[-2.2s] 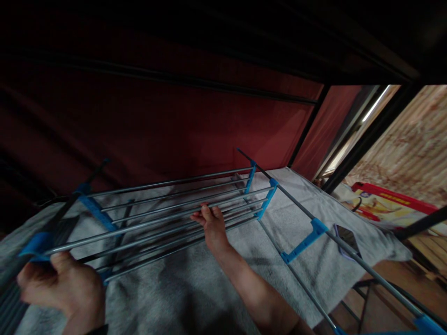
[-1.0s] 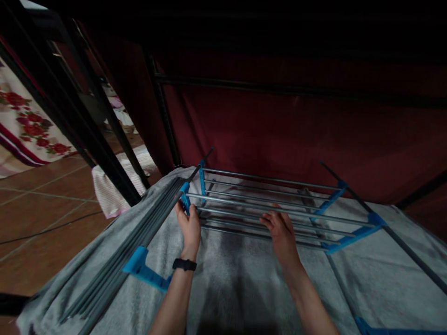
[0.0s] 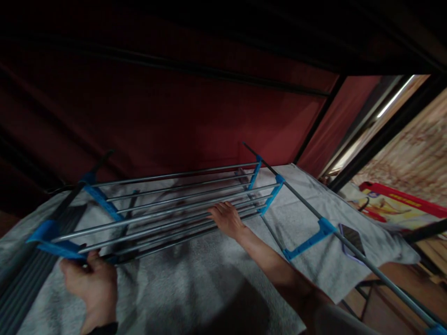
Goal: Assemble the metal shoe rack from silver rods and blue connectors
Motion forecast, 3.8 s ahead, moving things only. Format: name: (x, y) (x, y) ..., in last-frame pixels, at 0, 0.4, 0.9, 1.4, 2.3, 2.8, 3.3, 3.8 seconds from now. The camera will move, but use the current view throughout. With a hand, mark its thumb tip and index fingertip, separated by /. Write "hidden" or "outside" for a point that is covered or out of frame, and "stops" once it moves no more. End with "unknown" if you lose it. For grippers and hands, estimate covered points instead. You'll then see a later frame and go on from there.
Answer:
shoe rack frame of silver rods and blue connectors: (196, 212) (196, 215) (193, 216) (192, 215) (195, 208) (194, 205) stops
left hand: (103, 249)/(83, 262) (101, 251)/(87, 259) (97, 253)/(93, 251) (101, 254)/(99, 258) (103, 241)/(102, 246) (111, 233)/(106, 242) (97, 234)/(84, 228) (99, 222)/(95, 230)
right hand: (207, 218)/(209, 217) (208, 218)/(208, 216) (211, 218)/(207, 214) (242, 225)/(239, 217) (264, 204)/(263, 202) (258, 200)/(259, 198) (268, 193)/(267, 185) (266, 189)/(266, 183)

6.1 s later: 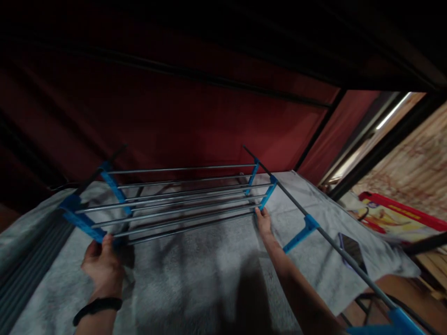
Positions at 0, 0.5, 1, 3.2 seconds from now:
left hand: (112, 236)/(109, 241) (110, 239)/(113, 248) (113, 246)/(94, 244) unknown

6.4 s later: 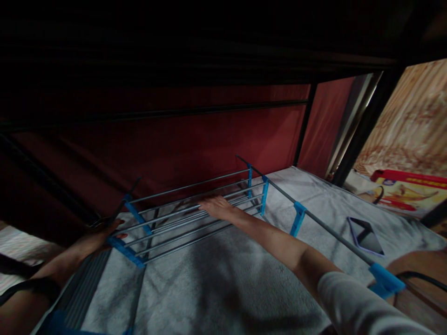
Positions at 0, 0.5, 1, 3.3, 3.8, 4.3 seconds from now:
left hand: (127, 217)/(126, 219) (124, 217)/(124, 218) (128, 226)/(129, 223) (124, 234)/(125, 234) (122, 235)/(124, 236) unknown
right hand: (199, 209)/(200, 208) (235, 192)/(229, 186) (258, 186)/(258, 183) (258, 188)/(261, 186) (257, 189)/(260, 185) (253, 194)/(251, 185)

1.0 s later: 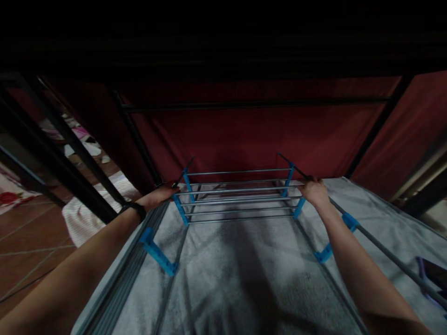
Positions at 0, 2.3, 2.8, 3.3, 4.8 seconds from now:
left hand: (189, 188)/(187, 188) (182, 196)/(181, 196) (181, 196)/(180, 196) unknown
right hand: (299, 186)/(299, 183) (298, 188)/(301, 187) (297, 188)/(301, 186) (292, 192)/(291, 183) (301, 228)/(305, 219)

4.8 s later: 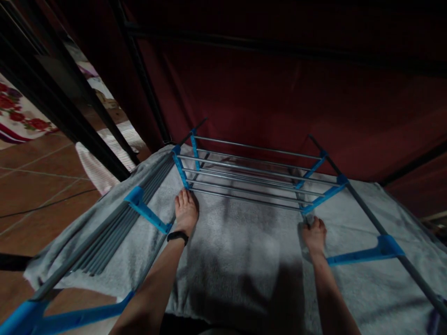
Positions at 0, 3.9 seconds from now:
right hand: (306, 224)/(313, 217) (316, 206)/(331, 195)

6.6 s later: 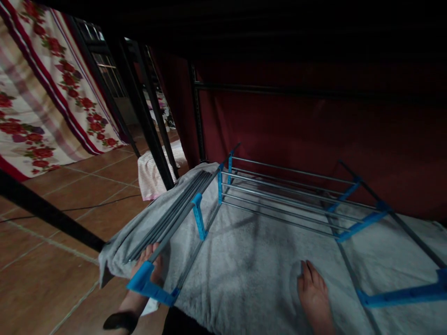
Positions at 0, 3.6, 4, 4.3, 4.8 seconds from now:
right hand: (301, 280)/(301, 264) (314, 286)/(308, 289) (307, 292)/(300, 289) (293, 289)/(290, 288) (286, 286)/(281, 282)

